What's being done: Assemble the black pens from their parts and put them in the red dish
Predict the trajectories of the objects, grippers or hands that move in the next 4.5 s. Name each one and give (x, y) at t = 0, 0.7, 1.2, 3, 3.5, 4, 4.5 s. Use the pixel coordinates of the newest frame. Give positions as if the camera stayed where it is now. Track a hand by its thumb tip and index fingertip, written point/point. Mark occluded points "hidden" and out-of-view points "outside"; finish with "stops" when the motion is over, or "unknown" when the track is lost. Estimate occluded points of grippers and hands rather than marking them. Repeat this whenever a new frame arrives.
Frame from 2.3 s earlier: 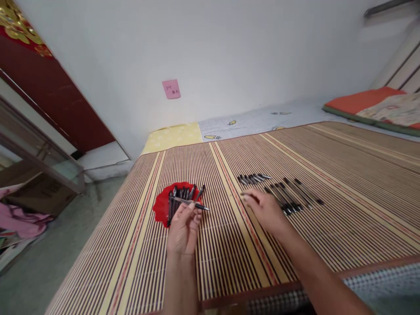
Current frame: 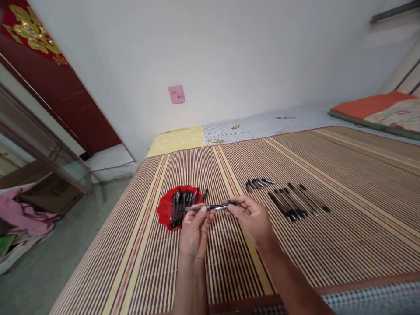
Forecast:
black pen: (203, 208) (205, 208) (206, 209) (186, 201) hidden hidden hidden
left hand: (206, 206)/(200, 206) (208, 206)/(202, 206) (210, 208)/(208, 206) (187, 211)/(183, 213) (190, 206)/(186, 208) (195, 213)/(200, 209) (228, 194)/(231, 192)
right hand: (228, 205)/(228, 201) (227, 205)/(227, 201) (221, 211)/(222, 210) unknown

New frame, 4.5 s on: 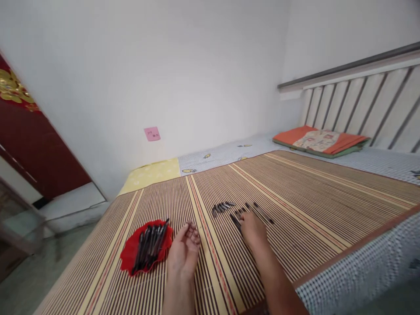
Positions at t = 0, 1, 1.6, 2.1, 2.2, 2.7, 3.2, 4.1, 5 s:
pen barrel with black grip: (236, 222) (207, 237) (203, 237) (200, 236) (199, 236) (198, 236) (195, 238) (175, 233) (167, 234)
black ink refill with tip: hidden hidden hidden (239, 229) (239, 229) (240, 229) (227, 231) (200, 250) (191, 247)
left hand: (189, 225)/(190, 222) (202, 236)/(202, 238) (200, 239)/(199, 239) (196, 241)/(195, 238) (195, 240)/(195, 237) (195, 239)/(194, 236) (192, 241)/(192, 238) (174, 237)/(173, 245) (162, 237)/(164, 236)
right hand: (243, 221)/(240, 224) (213, 239)/(209, 238) (223, 225)/(220, 225) (247, 233)/(245, 232) (247, 234)/(246, 233) (252, 235)/(247, 237) (236, 235)/(234, 236) (214, 250)/(211, 247) (201, 245)/(201, 246)

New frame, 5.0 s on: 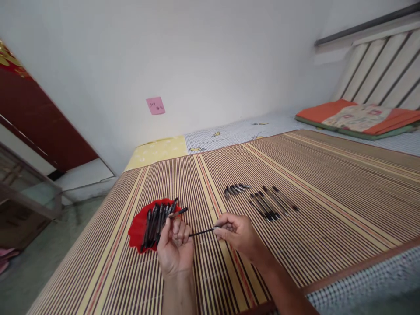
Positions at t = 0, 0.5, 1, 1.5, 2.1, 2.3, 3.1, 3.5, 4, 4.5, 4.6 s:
pen barrel with black grip: (175, 214) (179, 213) (180, 213) (183, 215) (182, 215) (184, 215) (199, 215) (197, 215) (199, 216) (197, 217) (194, 218)
black ink refill with tip: (203, 231) (203, 226) (226, 201) (225, 202) (223, 205) (221, 206) hidden hidden hidden hidden hidden
left hand: (170, 218)/(172, 218) (173, 217)/(174, 218) (169, 218)/(170, 216) (173, 217)/(173, 213) (171, 218)/(172, 216) (174, 217)/(173, 215) (192, 214)/(190, 216) (191, 214)/(189, 216) (193, 215)/(192, 216) (191, 214)/(189, 218) (189, 213)/(187, 218)
right hand: (215, 230)/(215, 231) (216, 217)/(215, 218) (245, 199)/(246, 199) (243, 199)/(244, 199) (244, 199)/(243, 198) (240, 202)/(237, 199) (223, 211)/(221, 221) (221, 212)/(218, 208) (225, 208)/(222, 224) (216, 218)/(222, 231) (211, 223)/(217, 238)

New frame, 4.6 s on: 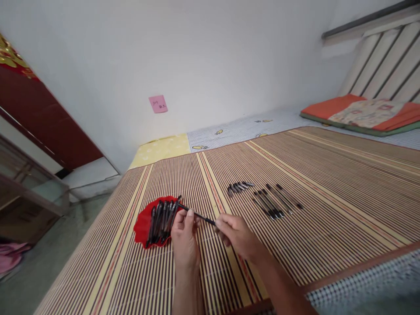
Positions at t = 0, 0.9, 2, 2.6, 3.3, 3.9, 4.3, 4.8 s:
pen barrel with black grip: (198, 215) (198, 223) (188, 212) (192, 211) (218, 208) (189, 204) (164, 216) hidden
clear and black pen cap: (230, 191) (229, 206) (221, 203) (214, 206) (231, 201) (191, 192) hidden hidden
left hand: (193, 210)/(191, 215) (196, 211)/(195, 214) (181, 211)/(179, 211) (187, 210)/(185, 210) (202, 210)/(200, 208) (190, 216)/(190, 218) (166, 216)/(160, 212) (177, 223)/(178, 221)
right hand: (215, 220)/(220, 234) (233, 211)/(230, 209) (222, 204)/(223, 197) (212, 210)/(214, 205) (228, 201)/(230, 193) (226, 202)/(226, 193) (216, 219)/(213, 214) (216, 227)/(214, 223)

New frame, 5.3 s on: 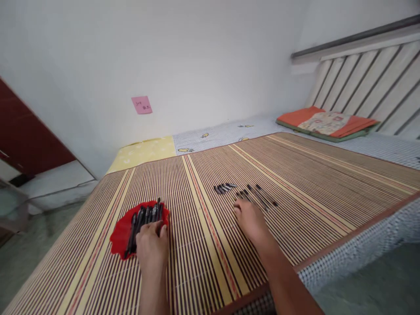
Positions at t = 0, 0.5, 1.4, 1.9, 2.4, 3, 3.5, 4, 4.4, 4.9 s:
pen barrel with black grip: (241, 201) (239, 205) (196, 218) (194, 218) (173, 218) (172, 218) (182, 217) stops
black ink refill with tip: hidden hidden (234, 208) (234, 212) (211, 216) (211, 218) (211, 218) (209, 216) hidden hidden
left hand: (162, 224)/(161, 222) (176, 216)/(175, 215) (193, 218)/(193, 217) (189, 220)/(191, 216) (170, 220)/(171, 220) (167, 219)/(169, 218) (181, 215)/(178, 217) (183, 215)/(179, 218) (185, 216)/(182, 216) (185, 216)/(182, 215)
right hand: (237, 208)/(233, 209) (249, 211)/(246, 211) (235, 209)/(233, 211) (242, 219)/(242, 220) (224, 223)/(225, 225) (226, 223)/(227, 225) (216, 221)/(215, 222) (208, 219)/(206, 219) (212, 209)/(207, 222) (209, 209)/(209, 225)

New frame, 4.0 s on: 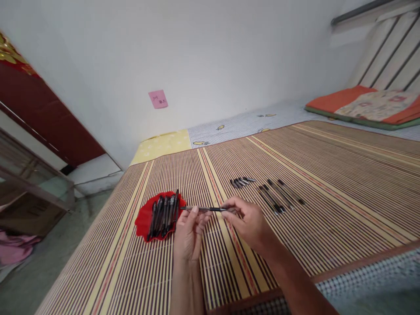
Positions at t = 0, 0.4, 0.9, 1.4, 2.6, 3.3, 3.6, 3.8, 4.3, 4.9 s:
pen barrel with black grip: (201, 208) (203, 208) (201, 208) (199, 209) (203, 213) (186, 209) (195, 208) (197, 208) (203, 210) (222, 208)
clear and black pen cap: (233, 184) (233, 184) (233, 184) (233, 184) (226, 199) (221, 200) (216, 202) (214, 204) (219, 200) (227, 194)
left hand: (199, 206)/(195, 209) (201, 208)/(198, 206) (201, 208)/(198, 206) (199, 208)/(197, 206) (205, 210)/(205, 206) (189, 206)/(184, 208) (192, 206)/(187, 208) (196, 206)/(191, 207) (207, 208)/(203, 209) (218, 223)/(219, 223)
right hand: (224, 212)/(222, 211) (228, 202)/(223, 215) (226, 202)/(225, 217) (222, 207)/(224, 217) (227, 203)/(225, 200) (221, 201)/(223, 196) (215, 204)/(218, 199) (212, 207)/(215, 202) (217, 200)/(216, 197) (224, 196)/(224, 195)

